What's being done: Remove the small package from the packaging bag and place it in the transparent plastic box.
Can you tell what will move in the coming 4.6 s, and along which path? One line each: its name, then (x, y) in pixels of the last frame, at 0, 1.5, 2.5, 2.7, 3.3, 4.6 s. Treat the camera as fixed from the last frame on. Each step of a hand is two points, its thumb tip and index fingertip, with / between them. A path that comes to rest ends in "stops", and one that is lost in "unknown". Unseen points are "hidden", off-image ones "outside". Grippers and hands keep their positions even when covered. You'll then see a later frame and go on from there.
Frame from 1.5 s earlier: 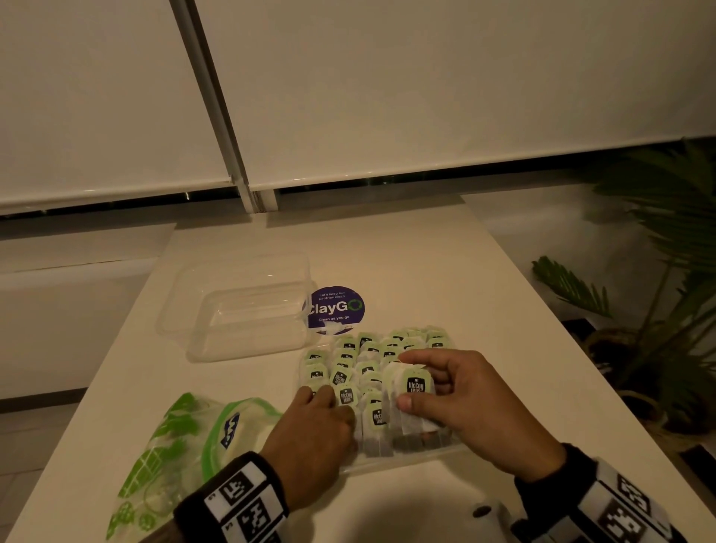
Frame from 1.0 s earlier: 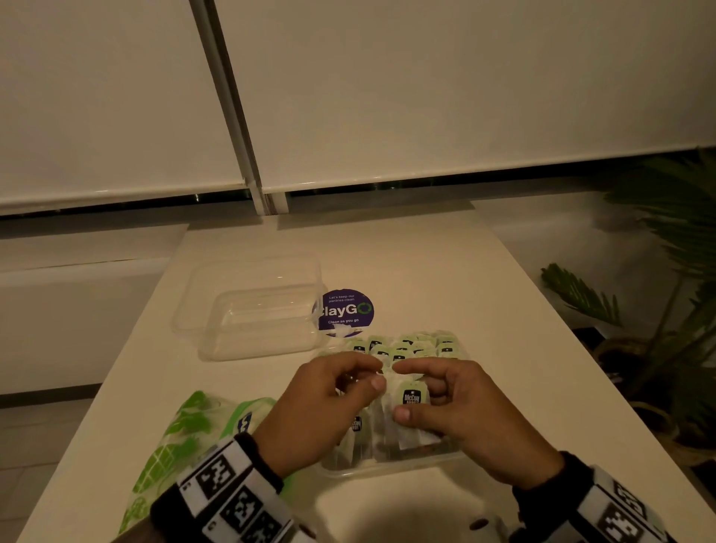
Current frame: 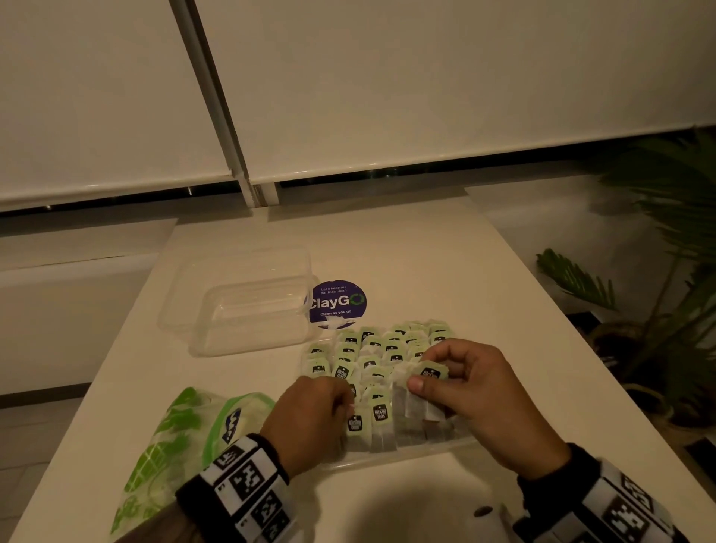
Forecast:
tea bag with green tag: (427, 389) (405, 410) (387, 423) (386, 427) stops
left hand: (345, 400)/(353, 404) (344, 417)/(353, 406) (345, 408)/(358, 401) (347, 408)/(359, 398) (346, 409)/(359, 401) (327, 378)/(332, 376)
right hand: (410, 380)/(419, 367) (383, 410)/(391, 388) (389, 418)/(375, 404) (400, 419)/(383, 396) (408, 421)/(401, 405) (376, 388)/(374, 380)

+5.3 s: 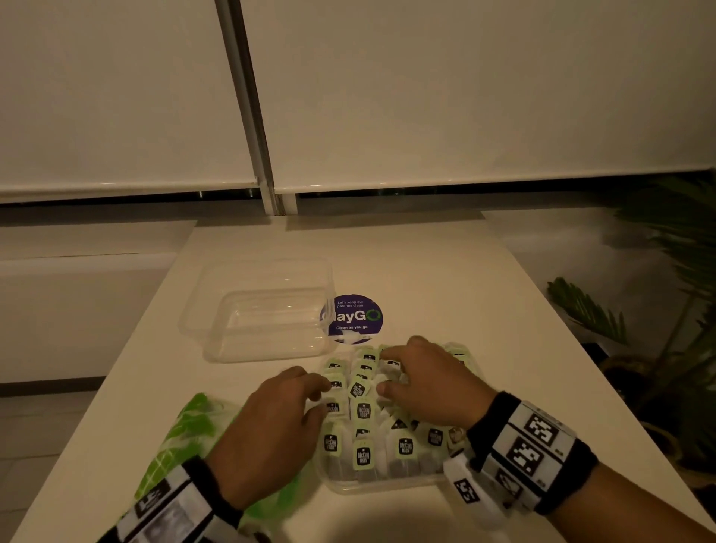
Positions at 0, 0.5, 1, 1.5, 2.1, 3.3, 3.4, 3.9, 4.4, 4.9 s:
green printed zip bag: (196, 437) (196, 437) (195, 483) (212, 491) (215, 483) (192, 460) stops
tea bag with green tag: hidden hidden hidden hidden hidden (284, 423) (292, 399) (407, 363) (482, 437) (475, 438)
tea bag with green tag: hidden hidden hidden hidden hidden (272, 430) (295, 446) (379, 447) (363, 461) (372, 459)
left hand: (331, 397)/(340, 375) (164, 415)/(173, 414) (161, 456)/(159, 442) (154, 477)/(160, 481) (160, 468)/(167, 470) (282, 440)/(296, 427) (310, 456)/(317, 437) (384, 461)/(385, 413) (369, 473)/(370, 451) (375, 477)/(384, 446)
right hand: (373, 381)/(374, 352) (300, 447)/(292, 440) (243, 488)/(230, 502) (204, 502)/(196, 495) (234, 479)/(228, 489) (316, 378)/(306, 405) (350, 350)/(332, 386) (416, 352)/(413, 361) (477, 427)/(480, 427) (477, 446)/(455, 406)

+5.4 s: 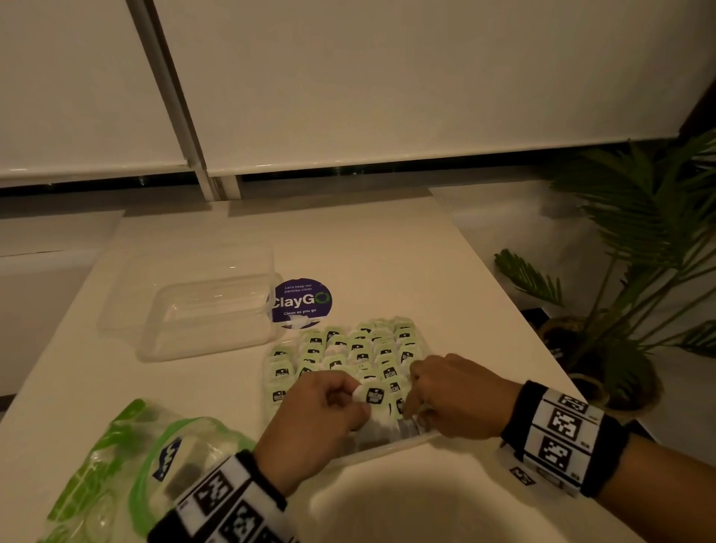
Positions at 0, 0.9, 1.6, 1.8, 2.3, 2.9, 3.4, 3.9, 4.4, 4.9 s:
green printed zip bag: (134, 476) (134, 476) (134, 476) (134, 476) (134, 476) (159, 484) (157, 492) (88, 495) stops
tea bag with green tag: (406, 412) (429, 407) (425, 402) (423, 398) hidden hidden hidden hidden hidden hidden
tea bag with green tag: (375, 405) (406, 408) (411, 410) (405, 410) hidden hidden hidden hidden hidden hidden
tea bag with green tag: hidden hidden hidden hidden hidden hidden hidden (243, 456) (294, 392) (357, 420)
left hand: (368, 408)/(369, 411) (401, 410)/(401, 387) (419, 423)/(405, 398) (397, 400)/(389, 384) (282, 394)/(273, 388) (94, 443)/(85, 441) (90, 480)/(85, 476) (226, 427)/(243, 442) (291, 428)/(287, 399) (272, 439)/(269, 430)
right hand: (418, 410)/(394, 411) (433, 400)/(413, 396) (433, 409)/(441, 402) (428, 397)/(443, 396) (398, 418)/(424, 407) (206, 462)/(193, 457) (172, 504)/(175, 501) (260, 433)/(256, 443) (312, 400)/(308, 371) (353, 408)/(359, 414)

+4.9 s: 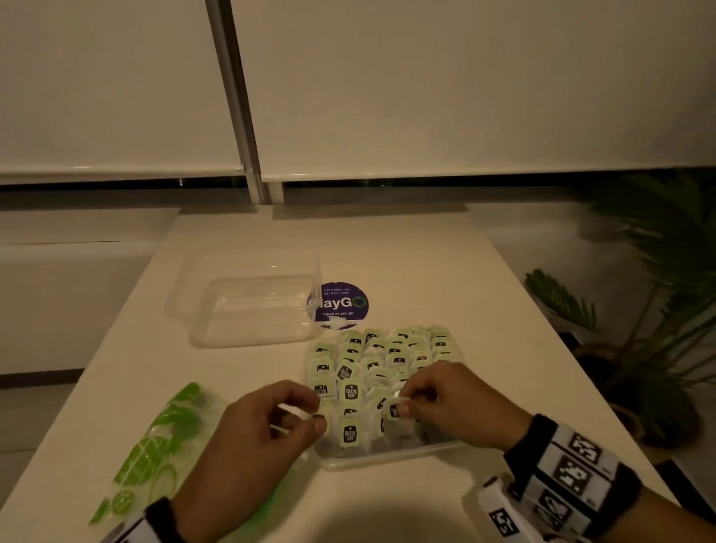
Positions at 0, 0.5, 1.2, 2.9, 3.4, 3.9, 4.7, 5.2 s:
green printed zip bag: (162, 459) (162, 459) (162, 459) (211, 473) (214, 481) (196, 470) (163, 452) (163, 452)
tea bag with green tag: (397, 419) (386, 432) (329, 437) (328, 436) (328, 436) (328, 436) hidden hidden
tea bag with green tag: hidden hidden hidden hidden hidden hidden (336, 405) (372, 392)
tea bag with green tag: hidden hidden hidden hidden hidden hidden (339, 397) (374, 385)
left hand: (324, 425)/(323, 416) (318, 439)/(317, 423) (297, 446)/(300, 431) (164, 421)/(176, 412) (167, 441)/(183, 445) (147, 430)/(163, 436) (345, 411)/(329, 389) (359, 379)/(360, 354)
right hand: (394, 406)/(399, 412) (385, 425)/(386, 427) (324, 426)/(326, 430) unknown

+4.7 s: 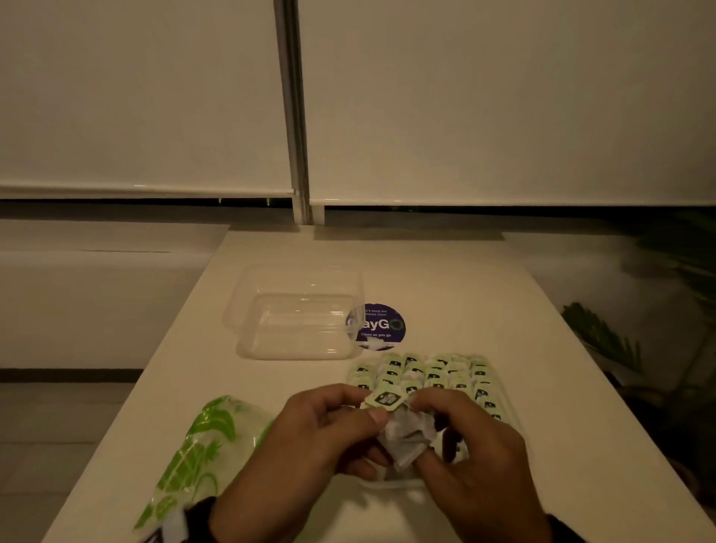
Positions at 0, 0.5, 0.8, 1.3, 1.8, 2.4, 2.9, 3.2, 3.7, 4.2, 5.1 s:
tea bag with green tag: (401, 425) (430, 416) (452, 433) (462, 434) (443, 416) (456, 443) (466, 454) (470, 451) hidden hidden hidden
tea bag with green tag: (398, 418) (444, 407) (488, 435) (500, 441) (501, 437) (564, 410) (562, 414) (554, 419) (491, 420) (440, 451) (441, 447)
tea bag with green tag: hidden hidden hidden hidden hidden hidden hidden hidden (464, 416) (377, 425) (373, 447)
left hand: (405, 432)/(384, 409) (413, 403)/(415, 377) (454, 430)/(446, 395) (464, 421)/(457, 397) (430, 394)/(435, 395) (444, 419)/(458, 418) (458, 437)/(465, 420) (472, 401)/(473, 392) (459, 418)/(466, 407) (392, 420)/(399, 416) (380, 426)/(387, 409)
right hand: (401, 436)/(407, 412) (475, 441)/(466, 405) (450, 400)/(446, 402) (467, 427)/(467, 409) (474, 430)/(475, 411) (549, 402)/(543, 386) (534, 405)/(535, 392) (522, 413)/(523, 398) (469, 409)/(463, 393) (427, 446)/(426, 437) (448, 414)/(434, 407)

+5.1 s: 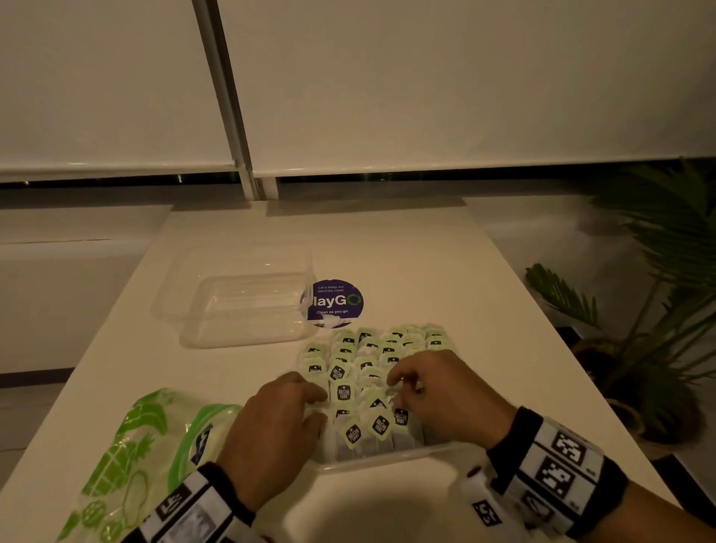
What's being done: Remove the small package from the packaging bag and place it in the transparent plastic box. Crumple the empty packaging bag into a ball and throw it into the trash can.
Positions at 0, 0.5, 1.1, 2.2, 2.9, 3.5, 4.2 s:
green printed zip bag: (145, 459) (145, 459) (145, 459) (145, 459) (145, 459) (173, 433) (384, 463)
shallow clear tray of tea bags: (380, 396) (380, 396) (382, 395) (389, 386) (395, 383) (408, 398) (408, 398)
left hand: (326, 409)/(334, 390) (314, 350)/(327, 358) (243, 318)/(255, 300) (247, 309)/(262, 306) (251, 291)/(257, 254) (125, 409)/(165, 391) (431, 454)/(408, 307)
right hand: (397, 388)/(384, 382) (367, 375)/(366, 353) (381, 463)/(362, 437) (414, 430)/(395, 431) (403, 428)/(386, 423) outside/(303, 467) (347, 385)/(326, 359)

